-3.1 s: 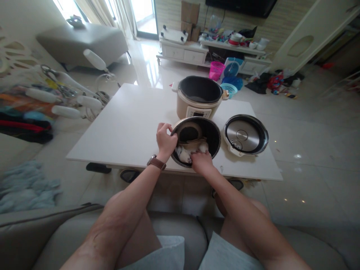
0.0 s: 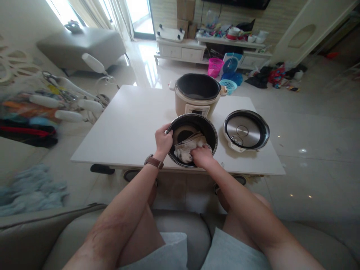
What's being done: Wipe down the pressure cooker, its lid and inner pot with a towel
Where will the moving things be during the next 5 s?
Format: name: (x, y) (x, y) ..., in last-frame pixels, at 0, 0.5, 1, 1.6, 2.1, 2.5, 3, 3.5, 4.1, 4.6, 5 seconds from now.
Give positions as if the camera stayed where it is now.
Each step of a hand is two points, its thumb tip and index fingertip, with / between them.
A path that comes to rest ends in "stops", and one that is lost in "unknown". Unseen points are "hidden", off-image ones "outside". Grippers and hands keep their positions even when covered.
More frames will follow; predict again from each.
black inner pot: (193, 140) (205, 144) (195, 139) (201, 142) (194, 142) (194, 141) (204, 142) (195, 138) (197, 138) (198, 139) (201, 141)
beige and white towel: (190, 147) (192, 145) (192, 147) (192, 145) (187, 148) (189, 148) (193, 144) (191, 145) (191, 133) (193, 137) (193, 138)
left hand: (173, 131)/(177, 125) (181, 138)/(186, 133) (173, 135)/(179, 124) (180, 138)/(183, 131) (172, 132)/(176, 127) (174, 131)/(178, 126) (181, 135)/(185, 131) (174, 135)/(179, 124) (178, 135)/(182, 124) (178, 136)/(182, 123) (181, 133)/(187, 124)
right hand: (195, 156)/(193, 157) (192, 154)/(186, 150) (195, 157)/(193, 157) (190, 154)/(184, 149) (188, 158)/(184, 158) (191, 157)/(188, 158) (192, 155)/(186, 150) (196, 155)/(193, 156) (200, 142)/(195, 127) (200, 146)/(192, 137) (194, 150)/(183, 141)

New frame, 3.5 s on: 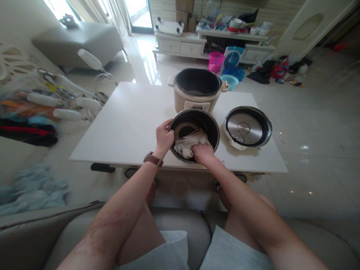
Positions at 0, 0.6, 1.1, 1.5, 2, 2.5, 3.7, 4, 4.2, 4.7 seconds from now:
black inner pot: (194, 136) (197, 136) (197, 136) (200, 139) (200, 139) (201, 138) (202, 140) (202, 138) (203, 139) (194, 137)
beige and white towel: (191, 143) (190, 131) (193, 135) (193, 136) (195, 141) (192, 136) (190, 143) (199, 147) (197, 146) (192, 146)
left hand: (173, 133)/(178, 121) (177, 133)/(181, 121) (176, 134)/(181, 121) (180, 131)/(186, 122) (180, 129)/(185, 122) (181, 129)/(186, 122) (183, 131)/(190, 123) (181, 129)/(187, 121) (183, 130)/(189, 122) (173, 131)/(178, 120)
right hand: (196, 153)/(193, 154) (200, 140)/(195, 124) (200, 144)/(191, 135) (193, 148)/(183, 139) (198, 151)/(191, 147) (190, 151)/(180, 139) (192, 150)/(185, 149) (202, 154)/(198, 155) (198, 155)/(191, 152) (196, 154)/(193, 155)

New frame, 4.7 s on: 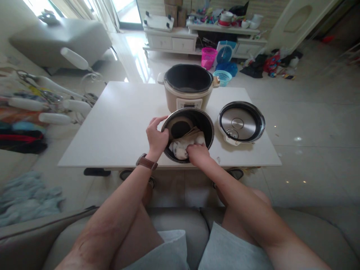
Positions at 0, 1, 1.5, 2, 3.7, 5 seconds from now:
black inner pot: (187, 135) (193, 134) (197, 138) (187, 137) (184, 137) (200, 139)
left hand: (165, 130)/(169, 118) (172, 132)/(175, 124) (175, 133)/(179, 124) (165, 127)/(169, 122) (164, 128)/(168, 123) (175, 135)/(179, 130)
right hand: (191, 152)/(188, 153) (185, 150)/(180, 149) (188, 151)/(182, 148) unknown

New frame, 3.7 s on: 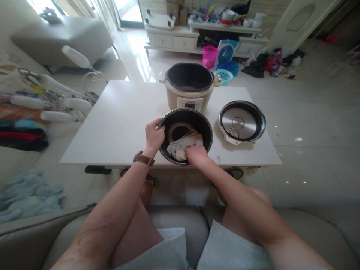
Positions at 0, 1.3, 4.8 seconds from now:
black inner pot: (184, 136) (200, 138) (197, 137)
left hand: (165, 127)/(169, 122) (176, 134)/(179, 128) (175, 131)/(180, 123)

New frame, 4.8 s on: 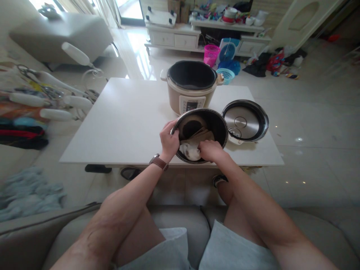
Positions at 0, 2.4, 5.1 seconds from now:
beige and white towel: (195, 146) (202, 125) (189, 142)
left hand: (177, 130)/(182, 122) (175, 132)/(181, 122) (182, 147)/(183, 147)
right hand: (199, 152)/(197, 151) (203, 133)/(201, 130) unknown

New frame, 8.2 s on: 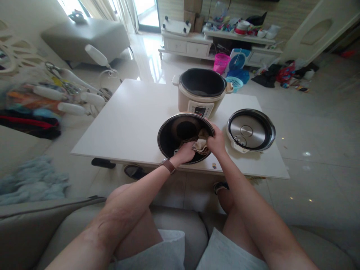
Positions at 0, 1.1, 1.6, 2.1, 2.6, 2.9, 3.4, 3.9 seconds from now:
black inner pot: (186, 138) (191, 138) (191, 138) (187, 134) (193, 140) (189, 137) (186, 138) (191, 139)
beige and white towel: (197, 144) (202, 140) (189, 150) (189, 148) (192, 151) (193, 149) (198, 145) (191, 149)
left hand: (196, 148)/(202, 145) (199, 146)/(203, 141) (187, 152)/(188, 153) (186, 151)/(190, 151) (189, 155)/(194, 155) (190, 155)/(197, 153) (196, 151)/(206, 144) (189, 153)/(194, 154)

